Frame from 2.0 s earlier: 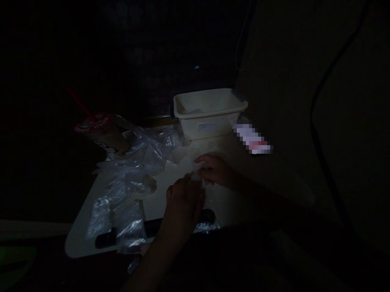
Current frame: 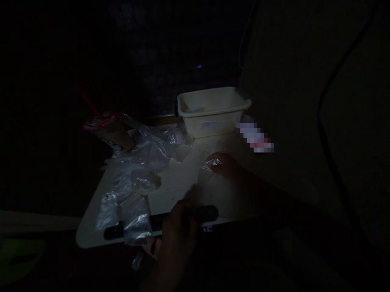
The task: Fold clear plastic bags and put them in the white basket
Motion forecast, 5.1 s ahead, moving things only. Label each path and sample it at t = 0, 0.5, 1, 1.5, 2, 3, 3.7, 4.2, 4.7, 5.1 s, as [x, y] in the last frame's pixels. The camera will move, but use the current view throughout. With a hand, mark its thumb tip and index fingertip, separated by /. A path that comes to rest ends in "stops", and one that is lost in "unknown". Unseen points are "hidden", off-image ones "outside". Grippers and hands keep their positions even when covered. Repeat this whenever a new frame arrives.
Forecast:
left hand: [193, 212]/[194, 205] [195, 212]/[200, 205] [200, 211]/[203, 189] [206, 232]/[210, 202] [206, 231]/[210, 202] [199, 226]/[208, 203] [194, 214]/[201, 190] [192, 205]/[197, 186] [245, 205]/[242, 187] [249, 206]/[249, 189]
right hand: [213, 168]/[206, 163] [212, 169]/[206, 161] [193, 178]/[190, 161] [190, 174]/[191, 154] [201, 160]/[202, 146] [240, 159]/[239, 158] [246, 160]/[247, 157] [249, 165]/[253, 164] [237, 151]/[241, 154] [221, 154]/[223, 156]

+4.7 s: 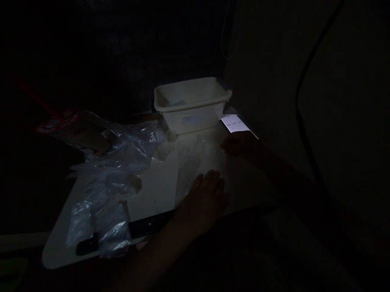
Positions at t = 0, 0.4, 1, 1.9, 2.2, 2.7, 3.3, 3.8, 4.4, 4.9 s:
clear plastic bag: [200, 174] [199, 174] [203, 176] [206, 178] [206, 179] stops
left hand: [229, 200]/[226, 182] [232, 201]/[232, 184] [211, 169]/[211, 159] [206, 160]/[210, 155] [204, 164]/[212, 157] [206, 159]/[210, 157] [199, 161]/[205, 161] [194, 159]/[198, 156] [212, 184]/[209, 164] [212, 185]/[209, 165]
right hand: [219, 146]/[224, 148] [204, 150]/[206, 152] [225, 157]/[221, 151] [225, 167]/[218, 155] [224, 166]/[218, 156] [225, 167]/[219, 157] [224, 177]/[218, 165] [225, 180]/[217, 170] [224, 180]/[215, 171] [228, 181]/[218, 175]

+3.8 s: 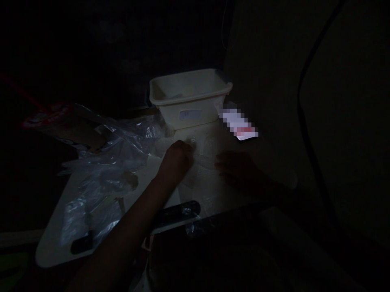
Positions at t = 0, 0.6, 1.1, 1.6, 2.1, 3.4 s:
left hand: [192, 156]/[196, 152] [210, 181]/[207, 161] stops
right hand: [223, 176]/[215, 167] [222, 177]/[213, 167] [226, 178]/[217, 171] [230, 185]/[222, 179] [227, 180]/[217, 170] [230, 208]/[220, 198]

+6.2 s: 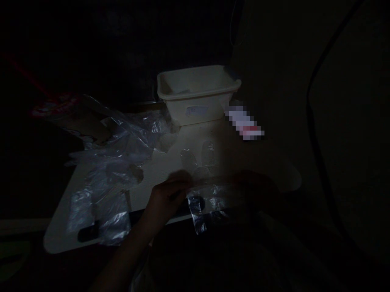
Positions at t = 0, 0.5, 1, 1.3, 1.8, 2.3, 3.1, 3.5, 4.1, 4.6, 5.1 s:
clear plastic bag: [210, 189] [210, 182] [207, 167] [206, 168] [207, 166] [205, 167] stops
left hand: [188, 190]/[194, 189] [187, 183]/[194, 178] [187, 171]/[185, 160] [182, 170]/[181, 158] [195, 183]/[192, 163] stops
right hand: [238, 186]/[229, 185] [237, 176]/[230, 173] [234, 169]/[230, 165] [234, 169]/[231, 158] [233, 170]/[230, 162] [210, 169]/[204, 154] [203, 178]/[205, 158] [216, 171]/[217, 153] [219, 169]/[219, 152] stops

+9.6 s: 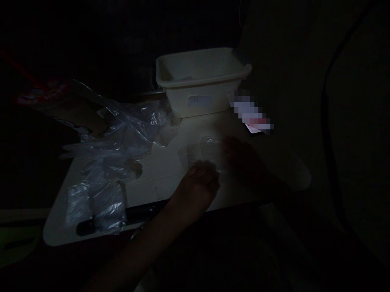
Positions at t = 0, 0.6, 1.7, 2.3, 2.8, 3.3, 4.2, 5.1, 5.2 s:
clear plastic bag: [207, 161] [208, 159] [211, 160] [203, 156] [203, 162] [197, 156] [201, 161] [203, 159] [203, 158]
left hand: [219, 185]/[220, 180] [218, 182]/[220, 180] [196, 171]/[200, 169] [180, 149]/[185, 152] [189, 153]/[194, 151] [183, 155]/[187, 149] [178, 158]/[182, 155] [190, 164]/[191, 147] [190, 164]/[190, 147]
right hand: [227, 157]/[222, 142] [229, 154]/[226, 139] [235, 145]/[229, 140] unknown

